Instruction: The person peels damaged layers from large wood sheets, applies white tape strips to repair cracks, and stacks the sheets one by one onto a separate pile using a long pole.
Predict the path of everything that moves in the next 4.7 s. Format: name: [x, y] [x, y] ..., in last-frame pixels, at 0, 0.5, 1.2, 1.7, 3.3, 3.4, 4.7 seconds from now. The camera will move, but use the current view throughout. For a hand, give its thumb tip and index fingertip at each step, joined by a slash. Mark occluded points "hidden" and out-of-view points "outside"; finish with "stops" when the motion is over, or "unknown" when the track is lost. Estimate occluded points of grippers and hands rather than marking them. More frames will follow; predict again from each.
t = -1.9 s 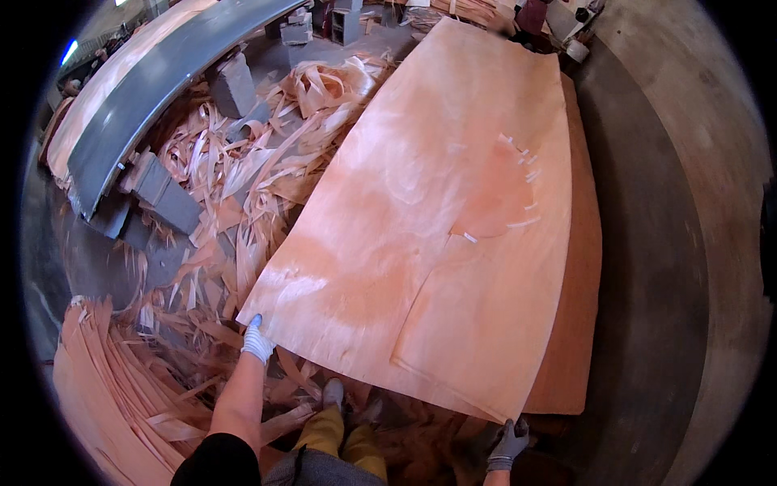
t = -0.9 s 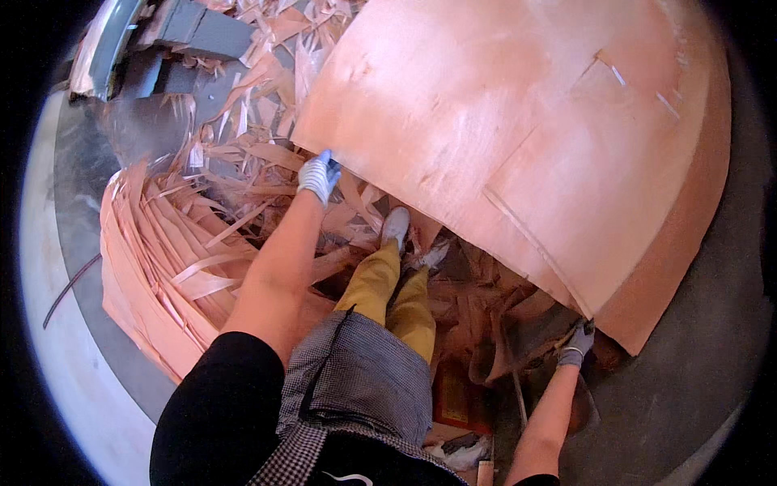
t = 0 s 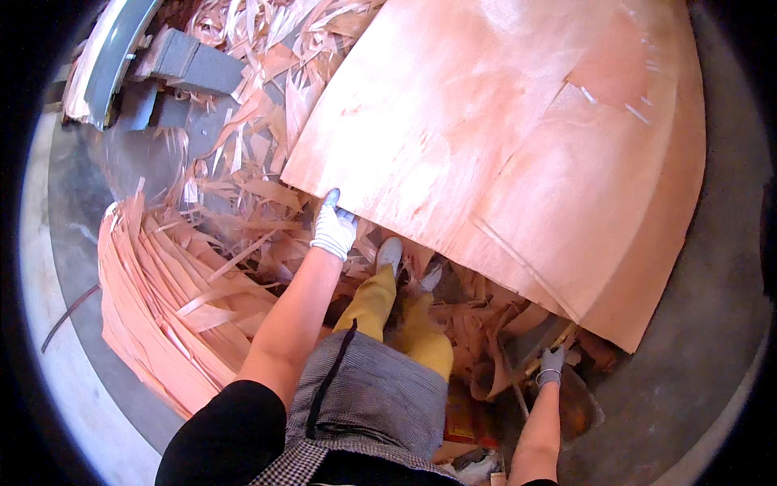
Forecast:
patched wood veneer sheet: [498, 128] [518, 114] [585, 154] [607, 132] hidden hidden hidden
long bamboo pole: [561, 338] [519, 311] [580, 349] [680, 242] hidden hidden hidden
small black knife: hidden hidden hidden hidden [171, 43] [160, 44] [74, 118]
left hand: [334, 187]/[346, 189] [440, 236]/[442, 215] [428, 233]/[426, 208] [431, 264]/[426, 244] [167, 234]/[175, 227] [160, 232]/[167, 226] [59, 154]/[62, 149]
right hand: [546, 347]/[558, 341] [491, 342]/[494, 336] [565, 366]/[566, 370] [598, 370]/[598, 372] outside outside/[160, 2] [72, 106]/[73, 104]

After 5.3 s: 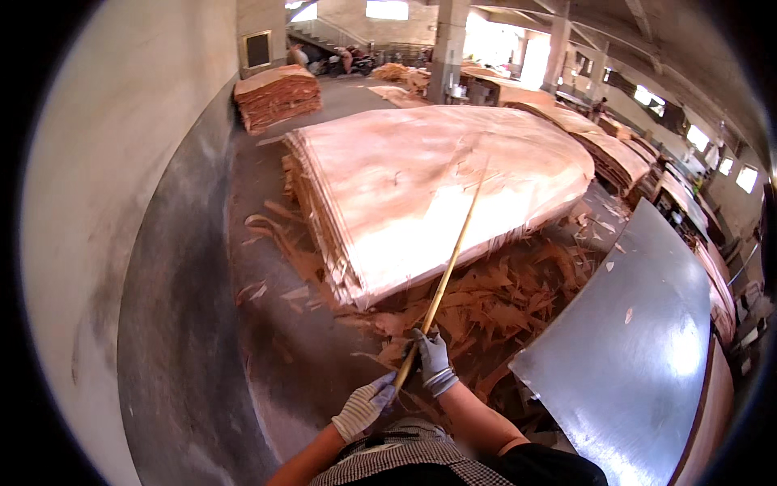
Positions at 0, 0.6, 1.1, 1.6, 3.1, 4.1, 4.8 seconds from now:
long bamboo pole: [452, 261] [391, 146] [320, 146] [280, 149] [293, 140] [346, 156] [317, 165]
torn wood veneer sheet: [437, 182] [437, 182] [437, 182] [379, 154] [349, 130] [335, 95] [369, 119]
left hand: [391, 390]/[396, 378] [299, 236]/[305, 239] [305, 123]/[308, 120] [308, 141]/[307, 142] [309, 125]/[308, 125] [320, 80]/[322, 79] [314, 154]/[312, 156]
right hand: [416, 329]/[418, 330] [369, 210]/[372, 208] [329, 210]/[332, 214] [293, 203]/[300, 204] [274, 182]/[282, 184] [276, 189]/[278, 192] [310, 166]/[309, 169]

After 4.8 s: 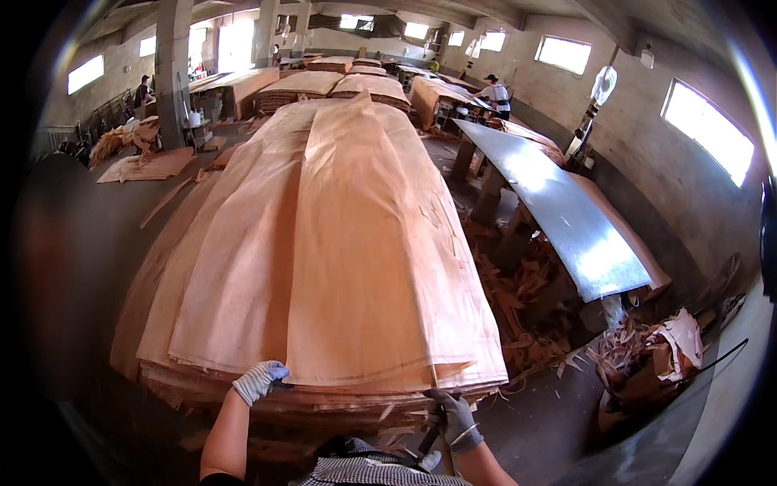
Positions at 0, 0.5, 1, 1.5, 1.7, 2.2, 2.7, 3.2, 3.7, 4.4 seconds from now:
long bamboo pole: [435, 379] [561, 381] [623, 352] [653, 302] [658, 298] [655, 278] [642, 283] [650, 295] [639, 272] [649, 275]
torn wood veneer sheet: [352, 243] [479, 250] [564, 261] [604, 240] [610, 243] [607, 243] [593, 250] [598, 250] [606, 240] [615, 244]
small black knife: [430, 437] [546, 412] [613, 383] [639, 339] [645, 326] [656, 302] hidden hidden hidden hidden
left hand: [286, 372]/[286, 376] [431, 379]/[424, 386] [532, 366]/[529, 369] [599, 320]/[597, 323] [611, 317]/[608, 319] [623, 297]/[622, 301] [588, 294]/[587, 296] [558, 313]/[552, 317] [571, 286]/[562, 288] [602, 307]/[596, 310]
right hand: [435, 391]/[429, 396] [554, 372]/[550, 377] [618, 352]/[616, 356] [650, 307]/[650, 310] [654, 303]/[654, 305] [652, 284]/[653, 288] [638, 289]/[637, 290] [642, 286]/[641, 288] [639, 285]/[640, 287] [650, 286]/[650, 289]

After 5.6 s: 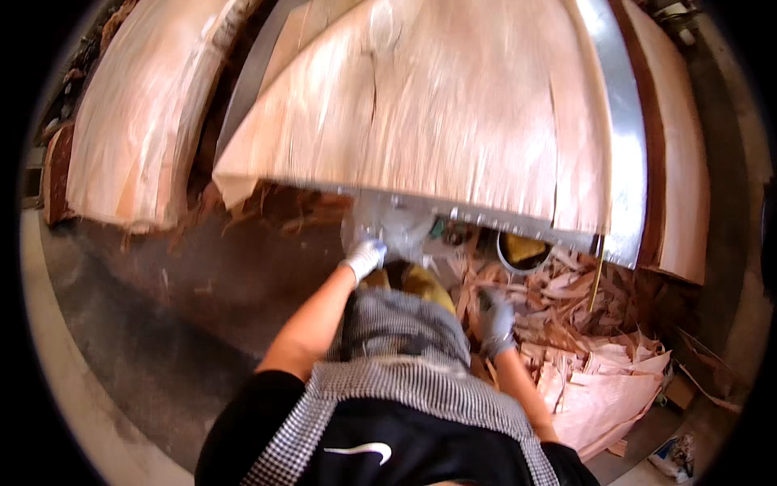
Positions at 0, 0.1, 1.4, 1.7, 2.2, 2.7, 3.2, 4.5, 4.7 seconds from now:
white tape strip: hidden hidden hidden [446, 241] [453, 244] [486, 253] [539, 297] [165, 160] [158, 116]
left hand: [386, 246]/[387, 250] [390, 244]/[391, 246] [428, 306]/[427, 303] [449, 299]/[450, 291] [472, 264]/[475, 277] [478, 258]/[473, 252] [493, 250]/[500, 239] [163, 185]/[166, 184] [147, 146]/[152, 140]
right hand: [484, 299]/[482, 290] [462, 314]/[458, 305] [433, 285]/[430, 279] [454, 263]/[448, 263] [464, 304]/[461, 298] [500, 253]/[501, 257] [583, 371]/[583, 372] [164, 149]/[163, 148] [164, 78]/[165, 76]

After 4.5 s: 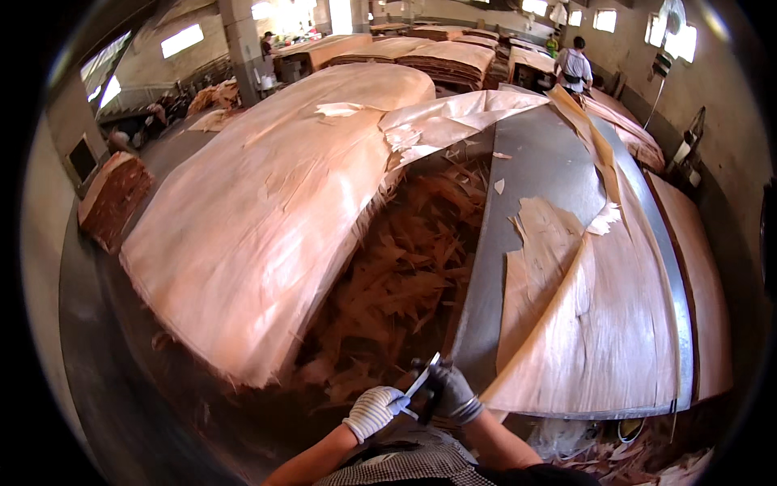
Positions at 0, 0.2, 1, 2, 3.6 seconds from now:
torn wood veneer sheet: [589, 292] [589, 292] [589, 292] [464, 125] [539, 105]
white tape strip: [420, 379] [408, 323] [440, 215] [431, 160] [530, 112]
left hand: [407, 403]/[402, 400] [366, 344]/[365, 336] [400, 156]/[402, 157] [412, 119]/[412, 121] [519, 124]/[526, 126]
right hand: [432, 371]/[424, 367] [437, 288]/[433, 285] [464, 211]/[460, 211] [429, 158]/[428, 162] [526, 121]/[527, 119]

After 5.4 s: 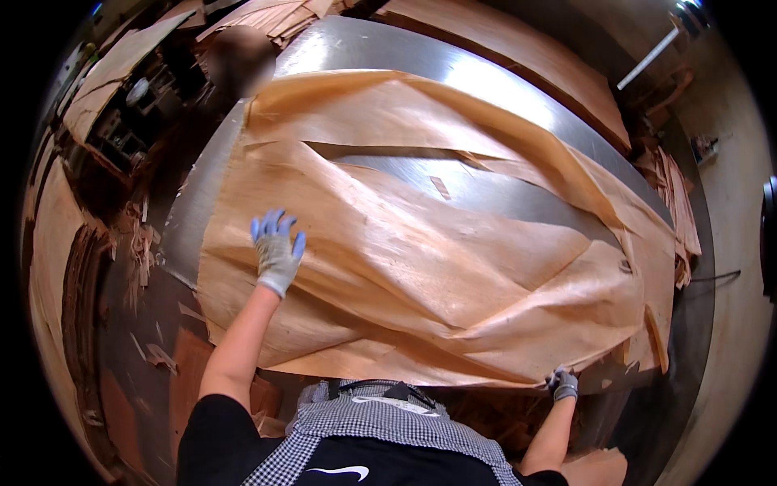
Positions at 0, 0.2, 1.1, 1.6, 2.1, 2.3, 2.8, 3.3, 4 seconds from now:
torn wood veneer sheet: [425, 249] [408, 239] [364, 188] [343, 190] [339, 169] [338, 155] [342, 174] [345, 176] [331, 177]
white tape strip: hidden [571, 378] [469, 256] [427, 219] [420, 153] [412, 146] [379, 127] [382, 133] [384, 139]
small black knife: hidden hidden [459, 229] [408, 176] [439, 84] [435, 72] [451, 117] hidden hidden
left hand: [308, 235]/[299, 219] [301, 193]/[294, 165] [256, 109]/[244, 90] [236, 108]/[236, 113] [255, 106]/[256, 107] [249, 109]/[250, 112] [232, 110]/[222, 106] [269, 135]/[264, 110] [279, 131]/[275, 115]
right hand: [566, 372]/[566, 372] [602, 364]/[602, 367] [460, 213]/[460, 214] [412, 136]/[411, 139] [441, 41]/[439, 44] [437, 30]/[436, 32] [466, 69]/[465, 62] unknown

